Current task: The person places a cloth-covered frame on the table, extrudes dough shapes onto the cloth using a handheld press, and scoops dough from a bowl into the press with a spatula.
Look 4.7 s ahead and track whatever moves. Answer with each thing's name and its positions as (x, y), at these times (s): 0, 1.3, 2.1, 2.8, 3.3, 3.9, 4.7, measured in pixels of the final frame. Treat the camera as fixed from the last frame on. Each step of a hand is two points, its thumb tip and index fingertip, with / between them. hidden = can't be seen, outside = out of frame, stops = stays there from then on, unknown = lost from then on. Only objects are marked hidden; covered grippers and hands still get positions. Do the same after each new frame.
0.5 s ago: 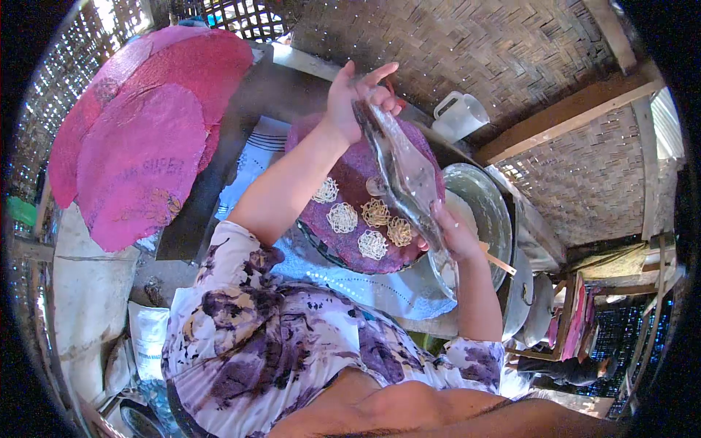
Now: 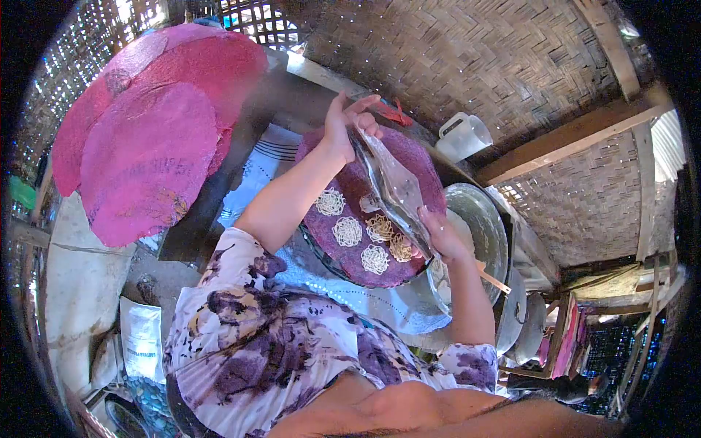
metal dough press with plastic bag: (391, 188) (402, 181) (462, 236) (429, 240) (414, 249) (407, 239) (409, 237)
left hand: (345, 93)/(378, 98) (339, 69)/(370, 78) (296, 179)/(299, 152) (401, 109)/(444, 121) (386, 141)/(406, 154) (376, 132)/(396, 147) (378, 122)/(417, 134)
right hand: (421, 209)/(409, 230) (429, 212)/(410, 226) (479, 270)/(450, 276) (455, 276)/(425, 290) (440, 270)/(425, 285) (432, 263)/(421, 280) (431, 271)/(417, 279)

